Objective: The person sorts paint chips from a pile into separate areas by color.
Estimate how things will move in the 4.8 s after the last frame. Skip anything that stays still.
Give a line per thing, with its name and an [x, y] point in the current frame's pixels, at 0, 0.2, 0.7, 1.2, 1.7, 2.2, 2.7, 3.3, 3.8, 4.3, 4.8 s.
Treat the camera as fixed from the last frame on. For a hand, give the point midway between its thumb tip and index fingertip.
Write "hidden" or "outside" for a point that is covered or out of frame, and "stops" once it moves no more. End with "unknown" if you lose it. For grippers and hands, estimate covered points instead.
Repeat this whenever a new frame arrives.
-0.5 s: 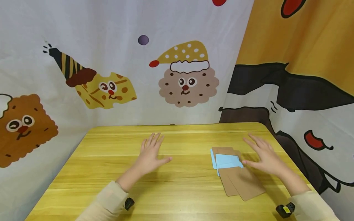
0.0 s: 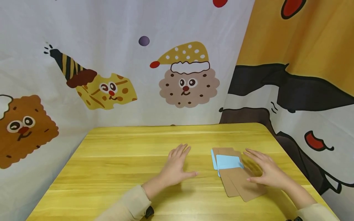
brown square paint chip: [246, 184] [246, 184] [246, 184] [246, 184] [246, 183] [246, 183] [247, 182] [245, 180] [238, 175] [226, 167] [212, 162]
left hand: [196, 159] [204, 164] [223, 173] [237, 183] [244, 189] [245, 189] [245, 188] [243, 185] [235, 178] [222, 170] [208, 165]
right hand: [247, 166] [248, 170] [248, 179] [252, 183] [252, 183] [252, 183] [252, 183] [250, 181] [242, 175] [230, 168] [217, 163]

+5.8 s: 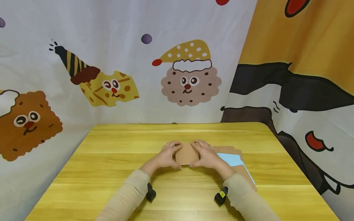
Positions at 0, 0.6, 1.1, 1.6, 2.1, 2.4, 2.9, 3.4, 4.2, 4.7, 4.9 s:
left hand: [183, 156] [179, 153] [180, 152] [180, 152] [181, 150] [184, 150] [195, 157] [208, 166] [228, 179] [234, 184] [234, 184]

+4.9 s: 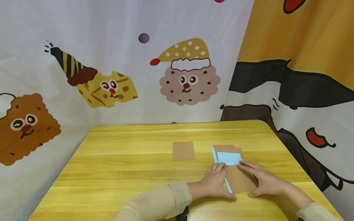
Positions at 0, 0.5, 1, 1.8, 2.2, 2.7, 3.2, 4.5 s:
brown square paint chip: [240, 179] [240, 179] [239, 178] [230, 169] [221, 164] [206, 161] [195, 157] [182, 151]
left hand: [235, 183] [235, 183] [234, 181] [223, 171] [214, 166] [200, 161] [188, 157] [178, 151]
right hand: [244, 180] [243, 180] [242, 178] [232, 170] [224, 165] [210, 161] [197, 157] [185, 150]

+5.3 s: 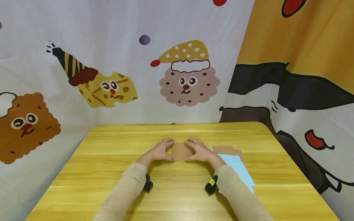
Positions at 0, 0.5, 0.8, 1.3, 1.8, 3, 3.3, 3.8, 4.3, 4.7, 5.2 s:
light blue square paint chip: [242, 177] [242, 177] [242, 177] [242, 177] [242, 177] [242, 177] [242, 177] [239, 180] [239, 181] [235, 180] [226, 174]
left hand: [175, 151] [179, 150] [183, 151] [192, 155] [207, 165] [232, 184] [233, 185] [234, 185] [232, 185] [229, 183] [220, 177]
right hand: [185, 151] [190, 152] [195, 154] [206, 157] [218, 163] [241, 181] [243, 182] [243, 182] [242, 183] [239, 182] [230, 177]

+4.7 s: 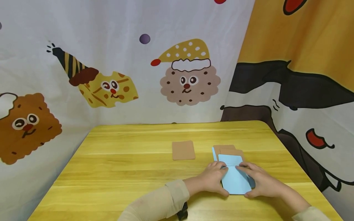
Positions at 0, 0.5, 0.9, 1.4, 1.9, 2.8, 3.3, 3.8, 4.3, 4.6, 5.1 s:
light blue square paint chip: [237, 180] [227, 175] [217, 173] [204, 173] [193, 175] [187, 179] stops
left hand: [230, 182] [221, 176] [211, 174] [198, 175] [187, 178] [182, 180] [181, 181] [182, 179] [189, 176] [199, 176] [215, 177]
right hand: [240, 182] [231, 177] [222, 173] [210, 174] [198, 176] [192, 179] [193, 179] [193, 180] [201, 179] [211, 178] [227, 177]

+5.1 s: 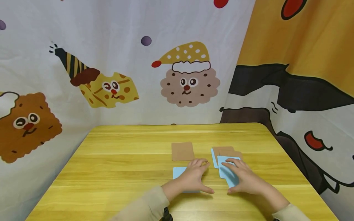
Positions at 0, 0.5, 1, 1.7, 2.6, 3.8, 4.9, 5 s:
light blue square paint chip: [237, 177] [237, 177] [239, 177] [239, 177] [235, 175] [206, 175] [185, 179] [185, 178]
left hand: [214, 178] [224, 178] [230, 179] [234, 180] [229, 177] [200, 177] [180, 180] [180, 180]
right hand: [226, 178] [237, 179] [243, 178] [243, 177] [237, 176] [212, 176] [191, 180] [190, 180]

